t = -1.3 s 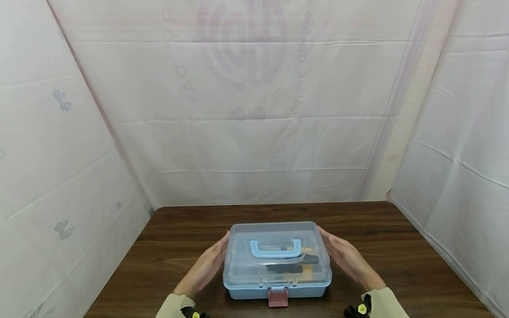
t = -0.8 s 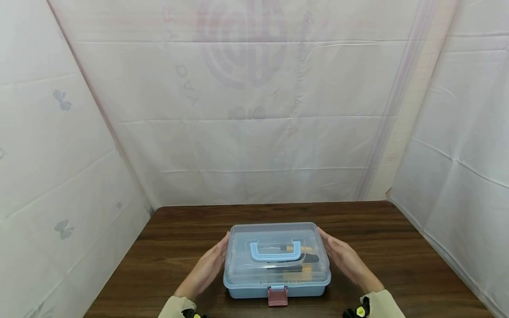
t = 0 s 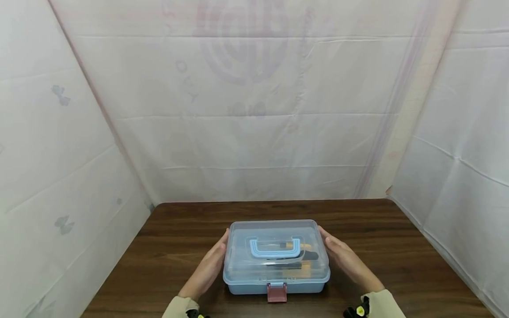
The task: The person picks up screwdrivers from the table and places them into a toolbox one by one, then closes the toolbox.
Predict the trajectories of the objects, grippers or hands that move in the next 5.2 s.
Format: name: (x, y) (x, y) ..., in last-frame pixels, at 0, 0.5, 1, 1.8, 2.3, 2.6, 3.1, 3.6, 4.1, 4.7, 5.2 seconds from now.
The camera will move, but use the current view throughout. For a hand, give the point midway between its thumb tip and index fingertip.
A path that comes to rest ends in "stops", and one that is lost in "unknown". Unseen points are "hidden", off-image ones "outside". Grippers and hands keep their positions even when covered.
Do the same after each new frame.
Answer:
right hand: (315, 233) (315, 238) (327, 233) (305, 263) (289, 290) (287, 295) (284, 297) (282, 301) (279, 311) (281, 305) (281, 295)

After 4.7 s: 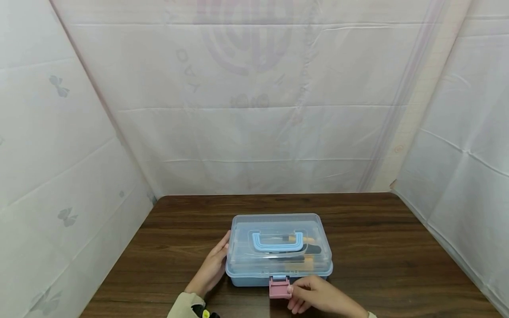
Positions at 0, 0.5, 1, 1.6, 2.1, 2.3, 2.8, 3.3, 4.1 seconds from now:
pink toolbox latch: (280, 290) (280, 280) (278, 272) (278, 272) (279, 273) (279, 272) (279, 279) stops
right hand: (284, 298) (283, 289) (283, 283) (282, 281) (282, 281) (282, 283) (280, 287) (278, 294) (278, 296)

